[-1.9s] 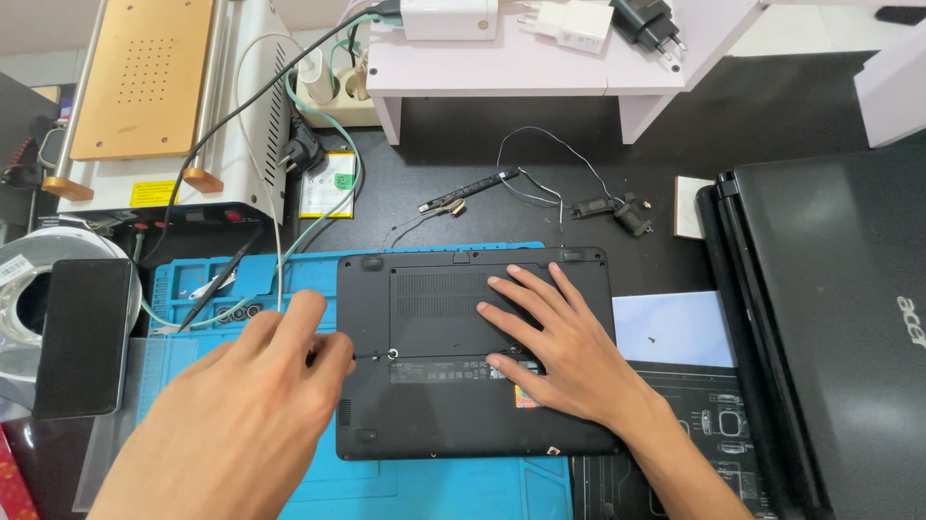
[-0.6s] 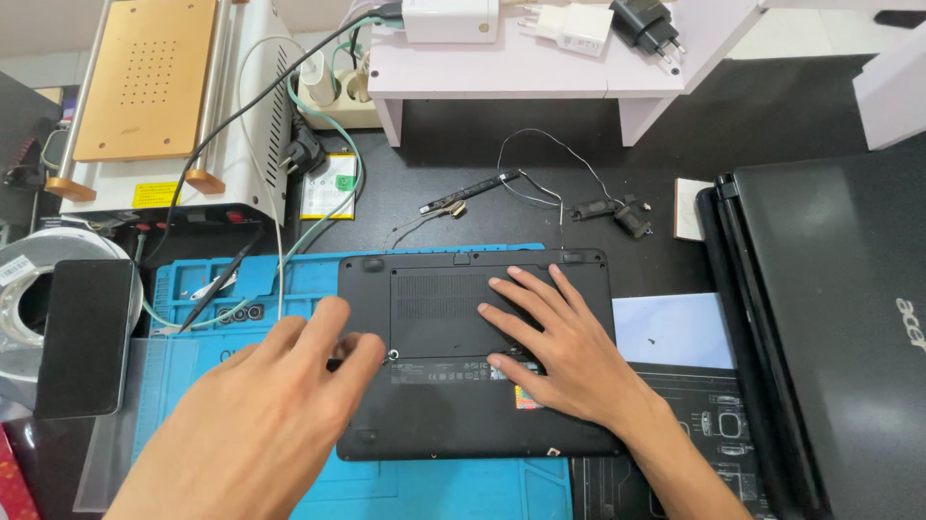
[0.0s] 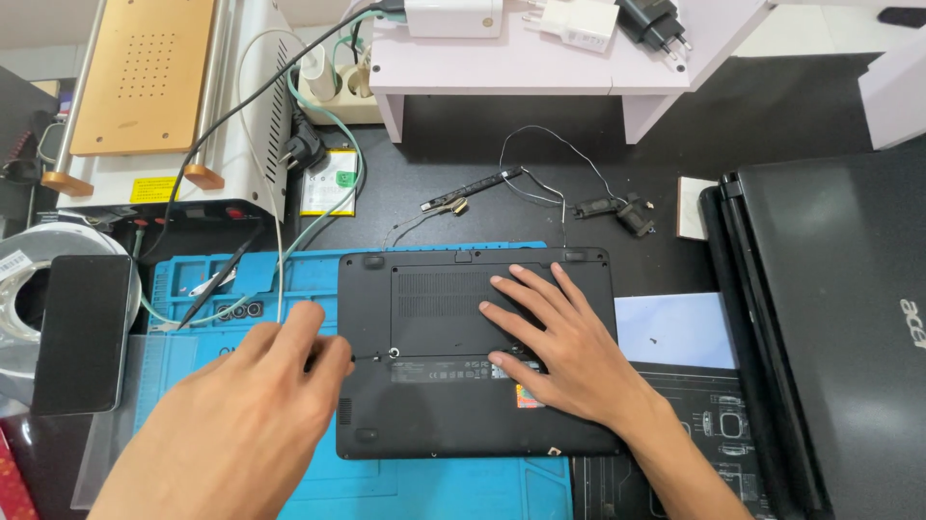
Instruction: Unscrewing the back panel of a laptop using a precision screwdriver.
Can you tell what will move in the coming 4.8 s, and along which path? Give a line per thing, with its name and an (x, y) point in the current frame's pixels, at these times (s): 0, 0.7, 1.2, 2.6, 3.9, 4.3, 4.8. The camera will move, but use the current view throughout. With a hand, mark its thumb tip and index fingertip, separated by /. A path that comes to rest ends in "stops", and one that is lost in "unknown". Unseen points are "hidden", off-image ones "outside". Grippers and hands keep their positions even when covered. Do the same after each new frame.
black precision screwdriver: (354, 358) (351, 358) (350, 358) (341, 299) (361, 295) (370, 287) (371, 287)
cluster of tiny screws: (376, 357) (376, 357) (376, 356) (369, 341) (468, 313) stops
left hand: (297, 406)/(314, 361) (297, 406)/(309, 361) (291, 408)/(309, 365) (358, 284)/(334, 297) (337, 310)/(359, 289) (337, 300)/(345, 277) (342, 295)/(348, 276)
right hand: (495, 362)/(485, 309) (495, 363)/(485, 311) (495, 363)/(485, 310) (422, 369)/(404, 342) (469, 332)/(471, 306) (475, 323)/(479, 302) (476, 324)/(480, 304)

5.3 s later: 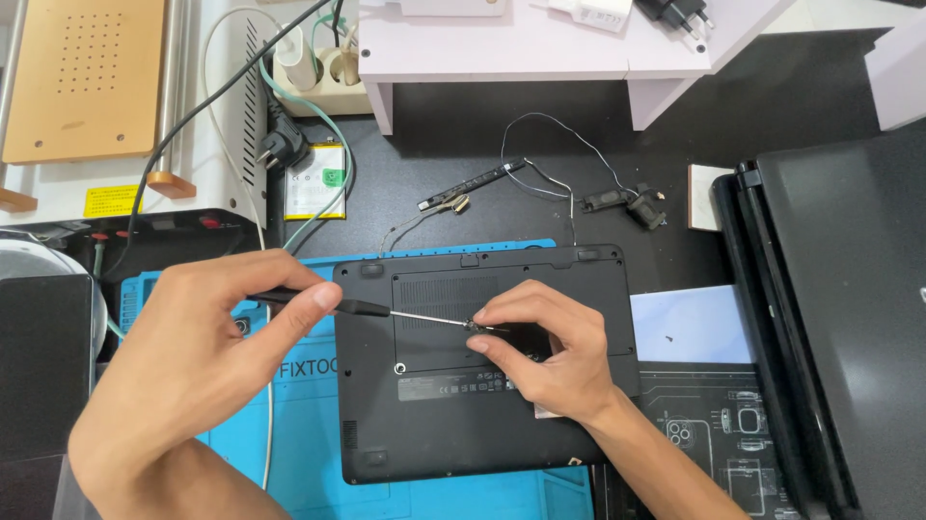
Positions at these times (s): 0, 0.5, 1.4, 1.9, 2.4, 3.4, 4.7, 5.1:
black precision screwdriver: (362, 308) (364, 312) (370, 311) (353, 309) (340, 305) (328, 309) (317, 288) (356, 282)
cluster of tiny screws: (476, 326) (478, 326) (480, 323) (462, 316) (463, 301) (444, 310) (376, 279) (379, 280)
left hand: (329, 299)/(314, 302) (341, 291)/(316, 312) (350, 302)/(328, 312) (327, 306)/(315, 300) (295, 293)/(281, 297) (288, 317)/(271, 304) (314, 301)/(302, 287) (377, 340)/(389, 291)
right hand: (476, 344)/(484, 321) (478, 344)/(486, 319) (489, 329)/(486, 317) (514, 299)/(512, 286) (495, 314)/(505, 297) (485, 312)/(482, 303) (445, 355)/(424, 314) (446, 359)/(427, 317)

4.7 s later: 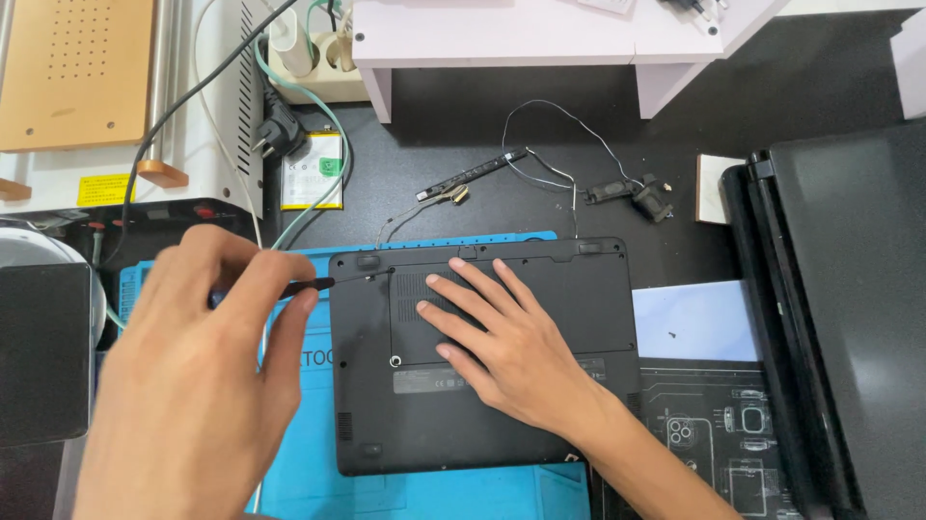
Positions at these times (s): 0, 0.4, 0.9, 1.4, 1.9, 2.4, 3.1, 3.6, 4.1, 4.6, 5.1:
black precision screwdriver: (311, 286) (350, 280) (395, 274) (372, 277) (389, 276) (386, 277) (382, 280) (363, 273) (333, 271) (372, 311) (344, 338)
cluster of tiny screws: (370, 277) (374, 278) (378, 279) (382, 280) hidden hidden (390, 283) (383, 282) (379, 286) (439, 331) (423, 347)
left hand: (308, 300)/(296, 285) (371, 339)/(384, 290) (333, 307)/(324, 272) (342, 284)/(293, 272) (300, 296)/(308, 262) (347, 299)/(310, 271) (302, 305)/(343, 253) (310, 298)/(294, 270) (263, 297)/(265, 273) (332, 329)/(299, 315) (302, 370)/(254, 363)
right hand: (444, 353)/(422, 311) (445, 357)/(426, 315) (446, 361)/(426, 318) (446, 360)/(424, 318) (445, 361)/(425, 317) (445, 362)/(426, 318) (446, 364)/(427, 320) (445, 364)/(426, 320) (446, 360)/(433, 310) (456, 336)/(460, 322) (447, 354)/(453, 342)

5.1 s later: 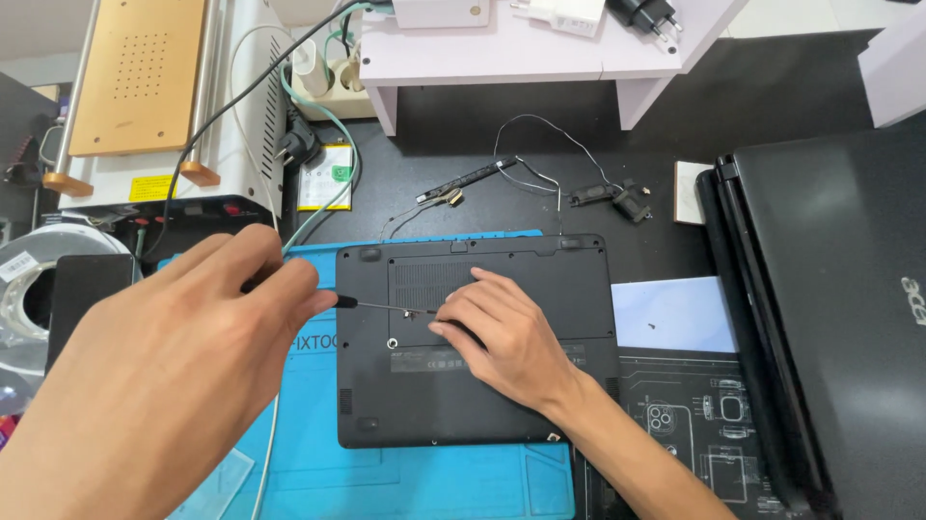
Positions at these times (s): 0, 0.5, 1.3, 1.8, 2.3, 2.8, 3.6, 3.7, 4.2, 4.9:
black precision screwdriver: (344, 302) (336, 338) (343, 387) (385, 470) (411, 466) (424, 465) (395, 492) (424, 491) (435, 491) (434, 488)
cluster of tiny screws: (411, 313) (408, 345) (405, 377) (415, 458) (424, 448) (427, 459) hidden hidden hidden hidden
left hand: (308, 326)/(269, 317) (302, 371)/(274, 355) (258, 491)/(270, 460) outside/(353, 489) outside/(383, 496) (421, 508)/(404, 505) (393, 509)/outside (423, 515)/(395, 517) outside/(410, 512) outside/(403, 517)
right hand: (438, 331)/(443, 321) (436, 346)/(440, 336) (423, 385)/(434, 345) (434, 370)/(431, 345) stops

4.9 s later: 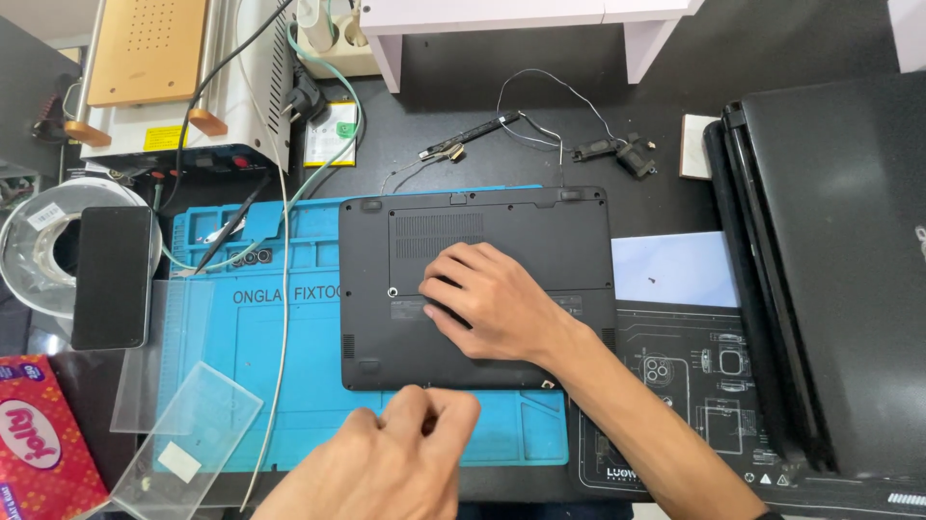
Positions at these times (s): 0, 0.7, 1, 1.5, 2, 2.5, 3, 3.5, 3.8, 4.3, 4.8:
black precision screwdriver: (428, 423) (418, 400) (435, 424) (427, 418) hidden hidden hidden (428, 398) hidden hidden hidden
left hand: (439, 462)/(397, 447) (405, 432)/(364, 429) (422, 468)/(379, 456) (421, 452)/(386, 445) (436, 443)/(397, 444) (431, 439)/(380, 438) (423, 439)/(380, 437) (401, 438)/(366, 424) (403, 436)/(363, 433) (398, 447)/(353, 446) (414, 449)/(374, 437)

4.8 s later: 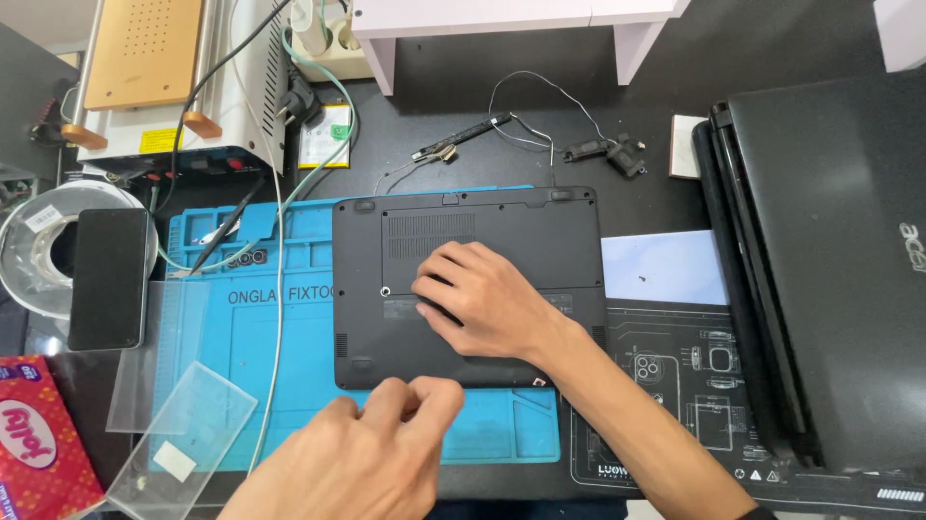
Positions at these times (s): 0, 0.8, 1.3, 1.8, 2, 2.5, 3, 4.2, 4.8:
black precision screwdriver: hidden hidden (406, 397) (407, 408) (403, 410) (394, 415) (355, 403) (383, 422) (382, 408)
cluster of tiny screws: hidden hidden hidden hidden hidden hidden (372, 412) (423, 389) (416, 388)
left hand: (408, 444)/(367, 431) (403, 439)/(368, 439) (405, 441)/(364, 438) (404, 450)/(364, 450) (410, 432)/(372, 431) (401, 451)/(367, 445) (324, 411)/(319, 384) (370, 436)/(357, 429) (357, 431)/(342, 421)
right hand: (425, 311)/(425, 294) (425, 311)/(424, 292) (426, 310)/(424, 293) (426, 310)/(424, 293) (426, 310)/(425, 292) (425, 309)/(422, 292) (428, 303)/(428, 288) (447, 356)/(418, 300) (504, 364)/(477, 321)

